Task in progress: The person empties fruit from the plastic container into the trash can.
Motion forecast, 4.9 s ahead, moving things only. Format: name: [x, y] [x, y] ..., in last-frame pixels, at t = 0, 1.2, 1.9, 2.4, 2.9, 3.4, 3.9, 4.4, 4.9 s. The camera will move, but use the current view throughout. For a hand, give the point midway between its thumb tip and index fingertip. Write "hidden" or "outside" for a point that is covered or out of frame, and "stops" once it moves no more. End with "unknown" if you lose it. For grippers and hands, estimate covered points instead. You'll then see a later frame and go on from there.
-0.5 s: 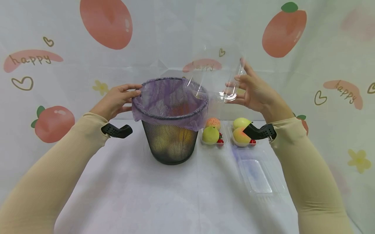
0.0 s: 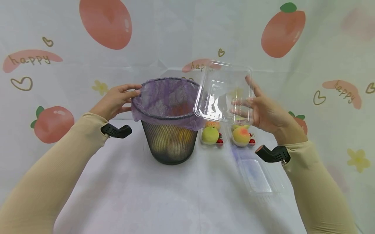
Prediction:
clear plastic container: [224, 93] [230, 162] [219, 181] [215, 182] [213, 183] [213, 183] stops
right hand: [244, 86] [246, 151] [231, 165] [227, 166] [226, 166] [224, 171] [223, 173] [227, 170] [238, 140]

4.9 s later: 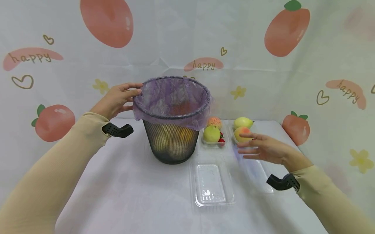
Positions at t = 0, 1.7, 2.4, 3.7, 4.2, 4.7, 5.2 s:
clear plastic container: [245, 135] hidden [245, 135] [250, 117] [247, 99] [240, 84] [229, 70]
yellow-green pear: [243, 123] [243, 123] [242, 122] [251, 106] [248, 88] [242, 70] [231, 54]
yellow-pink peach: [242, 135] [242, 135] [242, 135] [246, 119] [242, 103] [233, 88] [221, 75]
dark red cherries: [253, 139] [253, 139] [253, 137] [259, 123] [256, 108] [250, 93] [239, 80]

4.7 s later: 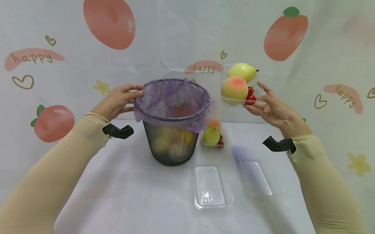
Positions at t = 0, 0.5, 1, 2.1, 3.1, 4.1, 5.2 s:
clear plastic container: [240, 86] [229, 73] [217, 70] [202, 69] [197, 70] [199, 67] [218, 62]
yellow-green pear: [242, 73] [231, 57] [218, 54] [200, 56] [188, 61] [163, 118] [163, 118]
yellow-pink peach: [234, 90] [222, 78] [209, 78] [198, 83] [196, 85] hidden hidden
dark red cherries: [250, 96] [240, 83] [227, 80] [215, 79] [209, 78] [189, 97] hidden
right hand: [256, 89] [245, 75] [231, 72] [215, 71] [207, 72] [207, 66] [235, 63]

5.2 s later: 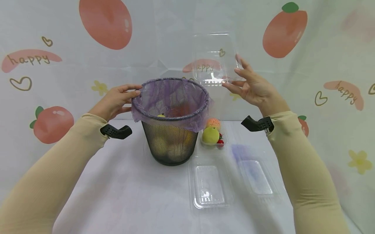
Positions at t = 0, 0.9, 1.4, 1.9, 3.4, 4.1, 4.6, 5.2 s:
clear plastic container: [216, 60] [245, 92] [245, 125] [246, 134] stops
right hand: [233, 61] [261, 97] [262, 125] [260, 130] [265, 137] [265, 109] [237, 119] [226, 131]

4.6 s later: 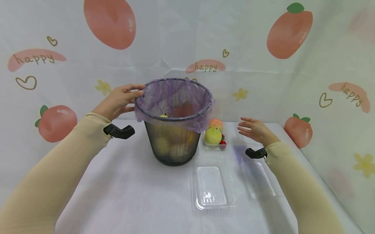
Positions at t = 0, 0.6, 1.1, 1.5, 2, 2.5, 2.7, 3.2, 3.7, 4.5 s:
clear plastic container: [215, 138] [215, 138] [215, 137] [215, 137] [214, 136] [218, 133] [220, 130] [232, 116] [244, 102] [236, 78]
yellow-green pear: [213, 136] [213, 136] [213, 136] [213, 136] [211, 137] [215, 134] [217, 130] [228, 118] [241, 104] [229, 83]
speckled pink peach: [216, 124] [216, 124] [216, 124] [216, 124] [212, 124] [216, 122] [218, 117] [228, 105] [240, 90] [230, 64]
small red tomatoes: [223, 142] [223, 142] [223, 140] [224, 140] [222, 137] [226, 135] [229, 133] [241, 124] [255, 114] [246, 95]
right hand: [240, 120] [229, 131] [224, 136] [225, 132] [223, 129] [228, 128] [232, 125] [245, 113] [259, 99] [251, 74]

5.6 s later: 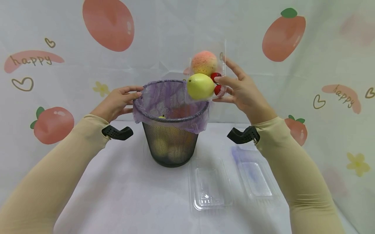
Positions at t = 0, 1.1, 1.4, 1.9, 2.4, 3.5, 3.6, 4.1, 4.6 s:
clear plastic container: [208, 72] [200, 70] [198, 70] [199, 65] [207, 62] [237, 87] [237, 92] [225, 119] [215, 134]
yellow-green pear: [200, 86] [192, 91] [189, 93] [165, 138] stops
speckled pink peach: [205, 64] [191, 64] [189, 66] [182, 133] stops
small red tomatoes: [217, 84] [206, 84] [205, 87] [186, 103] hidden hidden hidden hidden hidden
right hand: [218, 66] [201, 71] [199, 72] [202, 67] [210, 64] [250, 84] [249, 90] [234, 114] [225, 126]

